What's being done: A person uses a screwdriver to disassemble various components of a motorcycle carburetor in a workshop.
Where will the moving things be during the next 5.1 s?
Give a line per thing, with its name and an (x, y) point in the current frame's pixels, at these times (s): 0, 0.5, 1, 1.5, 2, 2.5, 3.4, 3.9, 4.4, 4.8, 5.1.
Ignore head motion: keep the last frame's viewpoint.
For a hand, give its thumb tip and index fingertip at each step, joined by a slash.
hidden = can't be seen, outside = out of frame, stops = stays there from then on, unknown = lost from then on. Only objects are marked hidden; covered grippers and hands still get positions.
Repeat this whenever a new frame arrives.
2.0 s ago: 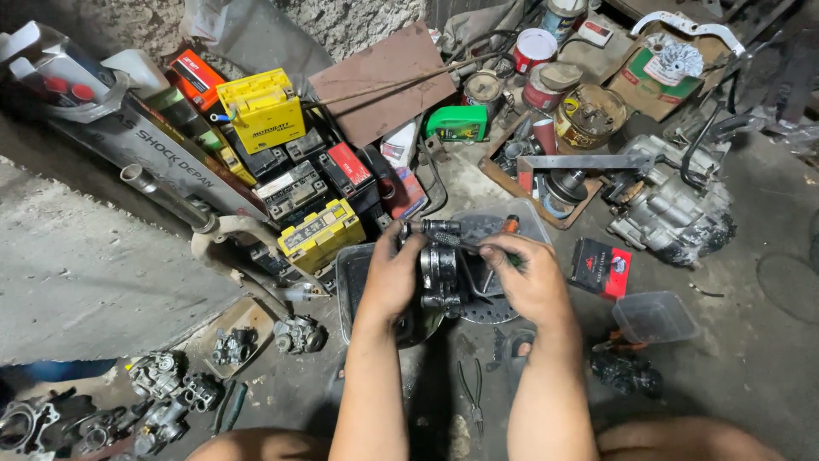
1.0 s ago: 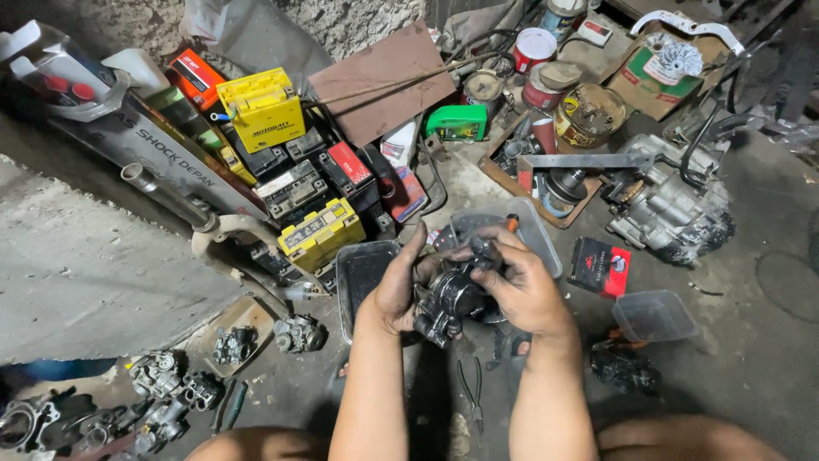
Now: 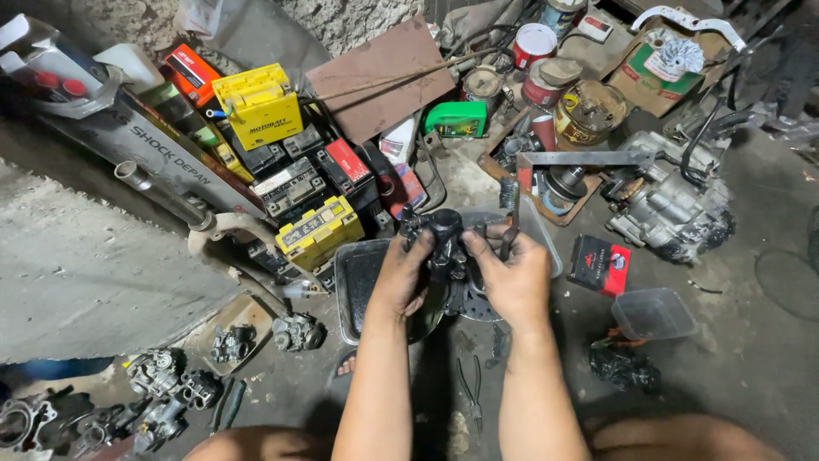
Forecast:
black metal caliper-like motorcycle part: (442, 247) (419, 236) (401, 232) (406, 232) (403, 231) (397, 238) (376, 234) (383, 228) stops
small dark cleaning brush: (509, 223) (460, 234) (443, 254) (435, 245) (430, 242) (432, 259) (432, 255) (453, 254) (444, 250) (439, 255) (431, 241)
left hand: (436, 221)/(434, 225) (389, 213)/(422, 209) (356, 203)/(404, 206) (371, 214)/(415, 208) (361, 209)/(412, 208) (356, 206)/(402, 206) (337, 218)/(387, 214) (350, 216)/(381, 221) (395, 229)/(384, 202) (403, 233)/(380, 208) (412, 228)/(375, 203)
right hand: (467, 233)/(476, 238) (472, 242)/(466, 274) (452, 258)/(457, 289) (441, 250)/(440, 281) (436, 249)/(433, 275) (439, 256)/(458, 296) (452, 258)/(448, 276) (477, 259)/(466, 270) (452, 271)/(453, 269) (454, 273)/(443, 279) (442, 260)/(429, 271)

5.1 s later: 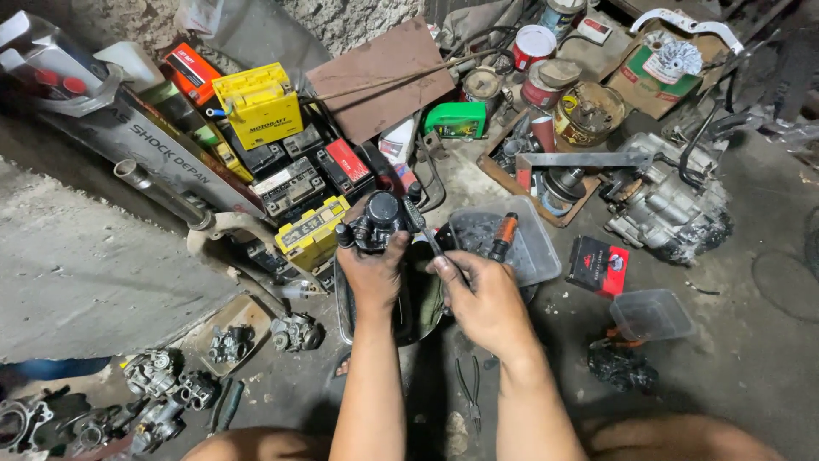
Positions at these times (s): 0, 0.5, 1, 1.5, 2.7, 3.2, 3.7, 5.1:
black metal caliper-like motorcycle part: (383, 223) (350, 224) (345, 221) (341, 220) (368, 217) (390, 219) (369, 217) (372, 227)
small dark cleaning brush: (431, 242) (453, 253) (401, 292) (411, 272) (405, 257) (413, 237) (393, 251) (435, 251)
left hand: (412, 228)/(375, 203) (363, 241)/(348, 227) (336, 227)/(345, 221) (325, 228)/(338, 214) (346, 206)/(372, 212) (375, 205)/(402, 217) (346, 200)/(379, 211) (375, 207)/(373, 225)
right hand: (442, 261)/(429, 271) (468, 264)/(463, 271) (401, 300)/(414, 296) (422, 284)/(424, 281) (409, 277)/(403, 278) (415, 255)/(415, 252) (398, 277)/(396, 269) (455, 256)/(450, 248)

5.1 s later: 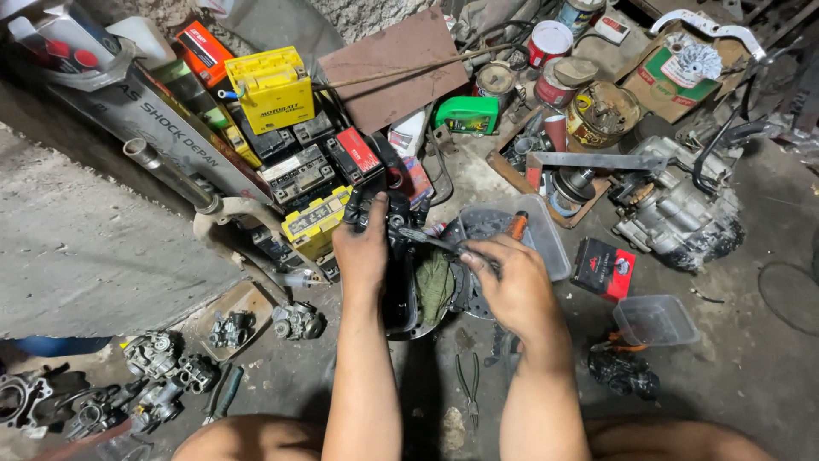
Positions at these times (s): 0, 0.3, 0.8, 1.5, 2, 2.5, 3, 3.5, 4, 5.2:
black metal caliper-like motorcycle part: (383, 219) (383, 218) (386, 216) (394, 220) (396, 221) (397, 221) (401, 225) (398, 224) (380, 212) (372, 200)
small dark cleaning brush: (447, 246) (453, 249) (453, 248) (458, 249) (458, 250) (462, 244) (471, 238) (457, 245) (430, 267) (426, 233)
left hand: (387, 198)/(383, 217) (390, 192)/(385, 208) (389, 196)/(386, 216) (405, 197)/(383, 220) (413, 200)/(393, 222) (410, 202)/(388, 220) (407, 201)/(390, 226) (401, 196)/(390, 227) (326, 189)/(363, 207) (351, 194)/(362, 189)
right hand: (467, 252)/(462, 244) (474, 252)/(469, 246) (470, 251)/(466, 244) (477, 254)/(472, 246) (479, 255)/(474, 248) (485, 250)/(483, 244) (490, 247)/(490, 242) (484, 254)/(480, 247) (450, 292)/(452, 286) (445, 257)/(444, 249)

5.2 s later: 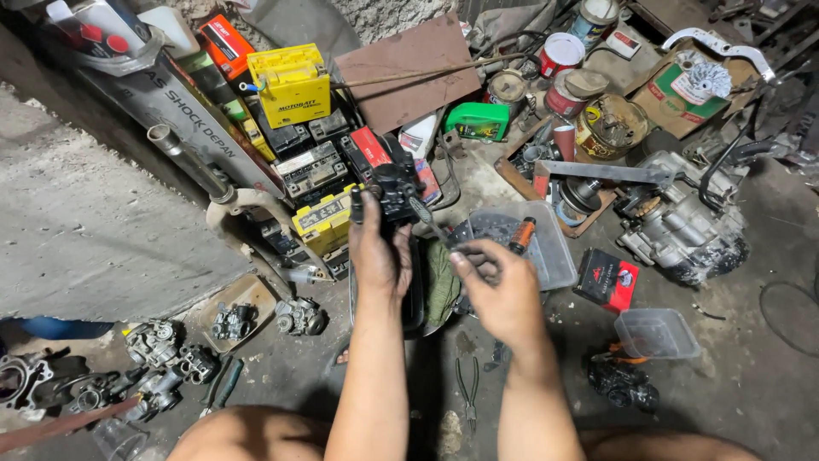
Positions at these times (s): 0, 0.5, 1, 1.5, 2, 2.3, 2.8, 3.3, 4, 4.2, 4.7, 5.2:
black metal caliper-like motorcycle part: (388, 199) (400, 195) (405, 193) (407, 204) (416, 220) (417, 223) (422, 223) (422, 224) (424, 230) stops
small dark cleaning brush: (439, 233) (430, 233) (435, 236) (467, 233) (473, 244) (471, 252) (474, 252) (469, 252) (482, 252) (498, 243) (488, 249) (487, 250)
left hand: (369, 190)/(377, 187) (387, 199)/(373, 181) (400, 202)/(378, 178) (415, 204)/(386, 179) (413, 202)/(402, 184) (427, 204)/(411, 199) (425, 202)/(414, 200) (419, 198)/(413, 202) (403, 193)/(401, 207) (406, 194)/(402, 208) (420, 203)/(414, 213) (419, 202)/(410, 214)
right hand: (457, 258)/(455, 251) (442, 259)/(436, 259) (447, 267)/(439, 266) (486, 247)/(482, 247) (497, 255)/(486, 250) (498, 261)/(485, 259) (495, 262)/(485, 256) (490, 259)/(480, 254) (502, 258)/(498, 248) (517, 255)/(511, 245) (512, 256)/(506, 252) (510, 262)/(504, 256)

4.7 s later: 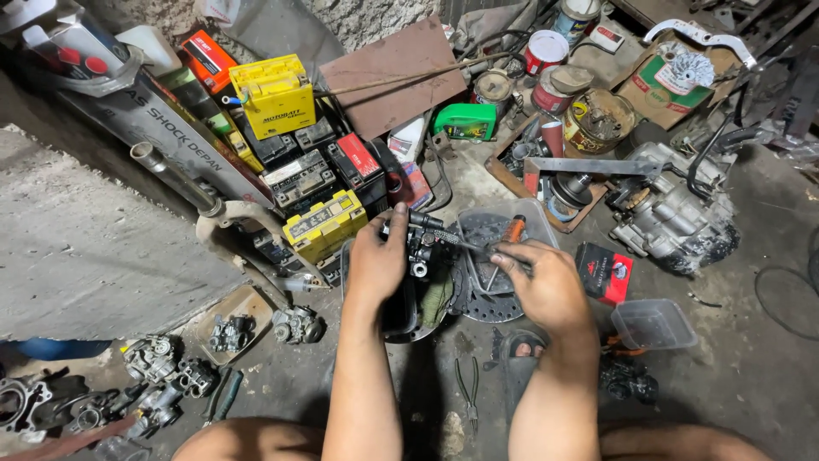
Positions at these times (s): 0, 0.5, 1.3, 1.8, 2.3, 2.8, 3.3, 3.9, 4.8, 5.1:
black metal caliper-like motorcycle part: (413, 239) (412, 239) (418, 238) (415, 237) (397, 234) (377, 222) (364, 208) (383, 207) (414, 218) (420, 222)
small dark cleaning brush: (476, 248) (475, 250) (473, 249) (482, 253) (430, 287) (426, 289) (459, 227) (429, 245) (454, 241) (460, 231)
left hand: (404, 206)/(401, 217) (402, 206)/(397, 218) (412, 208)/(406, 218) (404, 207)/(401, 215) (350, 200)/(393, 206) (330, 201)/(364, 187) (324, 207)/(340, 183) (346, 204)/(362, 187) (372, 206)/(396, 189) (428, 221)/(404, 184)
right hand: (499, 255)/(494, 251) (498, 260)/(493, 254) (495, 257)/(490, 255) (502, 272)/(497, 269) (435, 295)/(438, 277) (430, 296)/(428, 285) (482, 251)/(482, 247) (445, 259)/(442, 254) (462, 246)/(459, 238) (481, 248)/(477, 239)

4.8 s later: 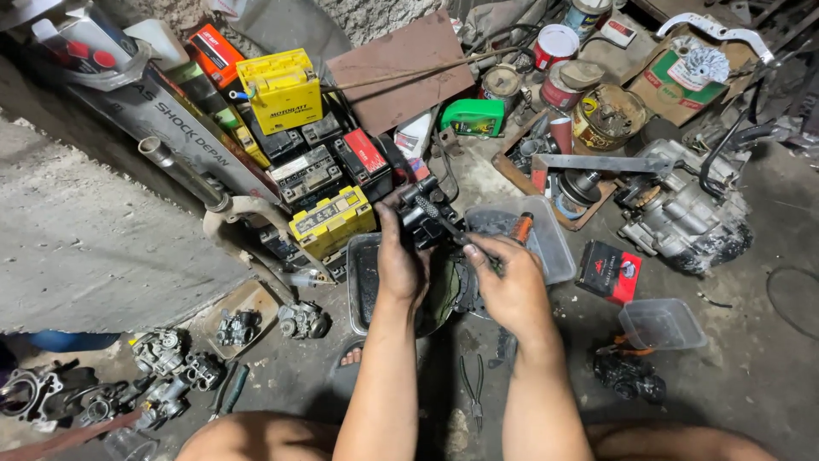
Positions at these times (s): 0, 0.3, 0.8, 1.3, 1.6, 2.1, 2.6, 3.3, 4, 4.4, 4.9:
black metal caliper-like motorcycle part: (422, 215) (428, 219) (446, 225) (448, 222) (448, 217) (464, 221) (467, 224) (457, 221) (438, 211) (429, 208) (390, 195)
small dark cleaning brush: (462, 238) (469, 228) (480, 231) (480, 230) (481, 233) (490, 228) (489, 230) (490, 225) (484, 236) (479, 237) (461, 255)
left hand: (380, 203)/(404, 185) (436, 218)/(413, 181) (469, 237)/(448, 192) (465, 234)/(444, 183) (463, 234)/(429, 171) (463, 252)/(438, 174) (463, 256)/(448, 176) (459, 256)/(448, 178) (443, 243)/(418, 176) (438, 237)/(399, 174) (390, 210)/(357, 173)
right hand: (471, 243)/(467, 236) (490, 246)/(485, 237) (500, 243)/(496, 232) (504, 248)/(499, 244) (507, 257)/(500, 253) (512, 249)/(510, 245) (509, 249)/(508, 246) (507, 241)/(507, 236) (507, 263)/(505, 257) (508, 261)/(503, 256) (483, 278)/(483, 270)

